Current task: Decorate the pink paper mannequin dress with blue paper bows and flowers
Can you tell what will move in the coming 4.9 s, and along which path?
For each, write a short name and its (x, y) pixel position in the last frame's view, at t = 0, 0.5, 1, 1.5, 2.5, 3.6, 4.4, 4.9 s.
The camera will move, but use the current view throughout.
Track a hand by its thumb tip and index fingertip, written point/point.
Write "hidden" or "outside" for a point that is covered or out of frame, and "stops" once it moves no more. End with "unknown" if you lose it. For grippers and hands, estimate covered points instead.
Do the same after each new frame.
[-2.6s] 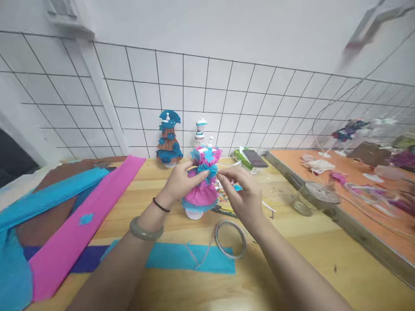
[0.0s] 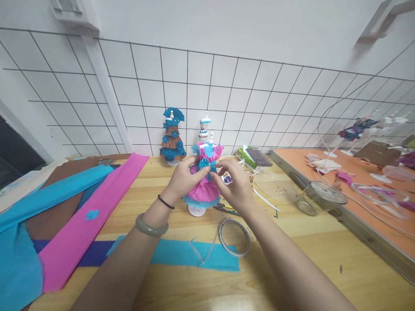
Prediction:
right hand: (215, 174)/(215, 168) (217, 168)/(213, 165) (244, 178)/(242, 174) (275, 192)/(278, 190) (280, 191)/(280, 193) (218, 172)/(217, 169) (215, 171)/(212, 168) (213, 169)/(212, 164)

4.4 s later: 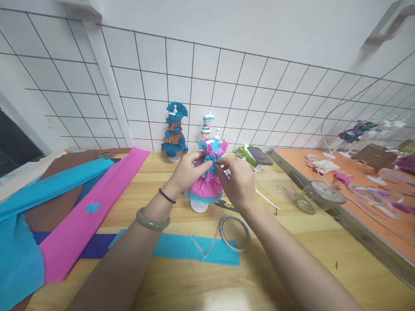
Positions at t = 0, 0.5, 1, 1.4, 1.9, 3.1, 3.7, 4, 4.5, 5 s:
left hand: (213, 162)/(214, 160) (212, 162)/(214, 159) (213, 163)/(214, 158) (213, 163)/(214, 158) (213, 163)/(214, 158) (214, 164)/(213, 153) (215, 171)/(216, 156) (218, 173)/(216, 161) (215, 183)/(216, 163) (200, 162)/(188, 128)
right hand: (220, 167)/(217, 165) (218, 165)/(217, 161) (219, 165)/(217, 162) (219, 165)/(216, 162) (219, 165)/(216, 163) (221, 181)/(221, 170) (228, 172)/(230, 166) (222, 171)/(221, 169) (221, 173)/(219, 170) (220, 175)/(217, 171)

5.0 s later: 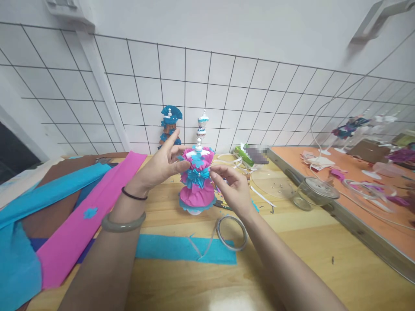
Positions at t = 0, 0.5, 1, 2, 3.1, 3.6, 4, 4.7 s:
left hand: (192, 162)/(181, 130) (212, 177)/(212, 136) (208, 177)/(212, 156) (203, 172)/(212, 154) (200, 170)/(211, 151) (200, 163)/(213, 151) (191, 150)/(204, 135) (128, 128)/(143, 118)
right hand: (213, 175)/(210, 171) (213, 175)/(210, 172) (211, 180)/(208, 172) (211, 177)/(214, 167) (209, 179)/(211, 166) (220, 174)/(221, 160) (221, 172)/(221, 160) (196, 148)/(193, 147)

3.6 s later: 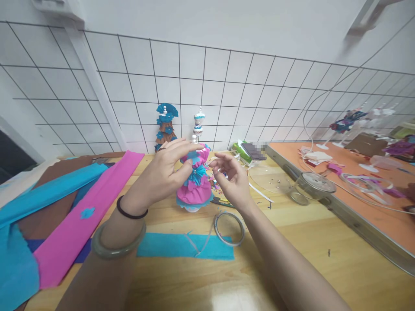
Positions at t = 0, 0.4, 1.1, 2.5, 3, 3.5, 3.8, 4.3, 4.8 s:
mannequin in pink paper dress with blue bow: (194, 178) (194, 178) (189, 179) (171, 148) (159, 151) stops
left hand: (194, 160)/(207, 148) (184, 147)/(197, 132) (113, 125)/(129, 115) (36, 121)/(41, 99) (6, 119)/(10, 87) (18, 118)/(15, 99) (21, 120)/(26, 102) (191, 151)/(191, 131) (252, 216)/(256, 205)
right hand: (216, 171)/(216, 157) (217, 169)/(216, 157) (190, 145)/(187, 144) (168, 116)/(166, 119) (154, 122)/(151, 121) unknown

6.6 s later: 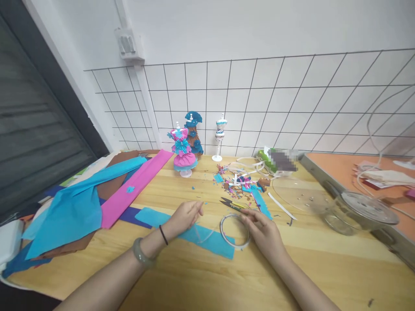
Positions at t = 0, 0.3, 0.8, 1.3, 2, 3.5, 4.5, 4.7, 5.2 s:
roll of thin white tape: (235, 232) (235, 232) (232, 230) (237, 221) (244, 212) (247, 228) (247, 228) (246, 226) (259, 232)
long light blue crepe paper strip: (188, 231) (188, 231) (182, 230) (183, 230) (183, 236) (187, 242) (185, 238) stops
left hand: (202, 202)/(202, 214) (198, 208)/(204, 201) (211, 258)/(212, 230) (206, 249)/(207, 236) (210, 244)/(207, 240) (206, 250)/(206, 247) (203, 240)/(208, 230) (200, 239)/(206, 229) (201, 235)/(207, 225)
right hand: (242, 216)/(240, 213) (243, 220)/(239, 216) (228, 241)/(229, 243) (234, 230)/(235, 236) (244, 222)/(245, 226) (223, 251)/(220, 237) (226, 245)/(223, 238) (235, 231)/(235, 228) (246, 230)/(244, 224)

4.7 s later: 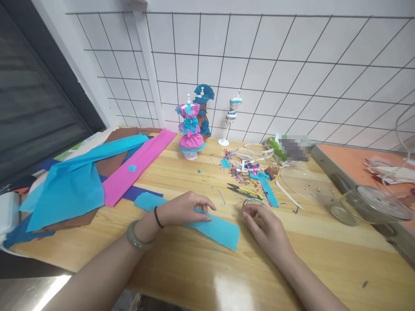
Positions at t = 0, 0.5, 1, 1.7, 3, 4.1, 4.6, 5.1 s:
roll of thin white tape: (257, 213) (267, 218) (273, 226) stops
long light blue crepe paper strip: (189, 218) (191, 218) (194, 221) (208, 205) (207, 208) (211, 198) (210, 194) (212, 189)
left hand: (210, 222)/(215, 212) (211, 218)/(216, 208) (214, 217)/(219, 210) (204, 201)/(206, 195) (205, 200)/(207, 192) (221, 219)/(218, 212) (230, 244)/(222, 228) (223, 228)/(219, 226)
right hand: (245, 216)/(244, 213) (254, 216)/(251, 210) (233, 229)/(228, 217) (238, 228)/(233, 223) (230, 246)/(222, 251) (229, 234)/(221, 236) (229, 233)/(222, 238) (229, 228)/(223, 234)

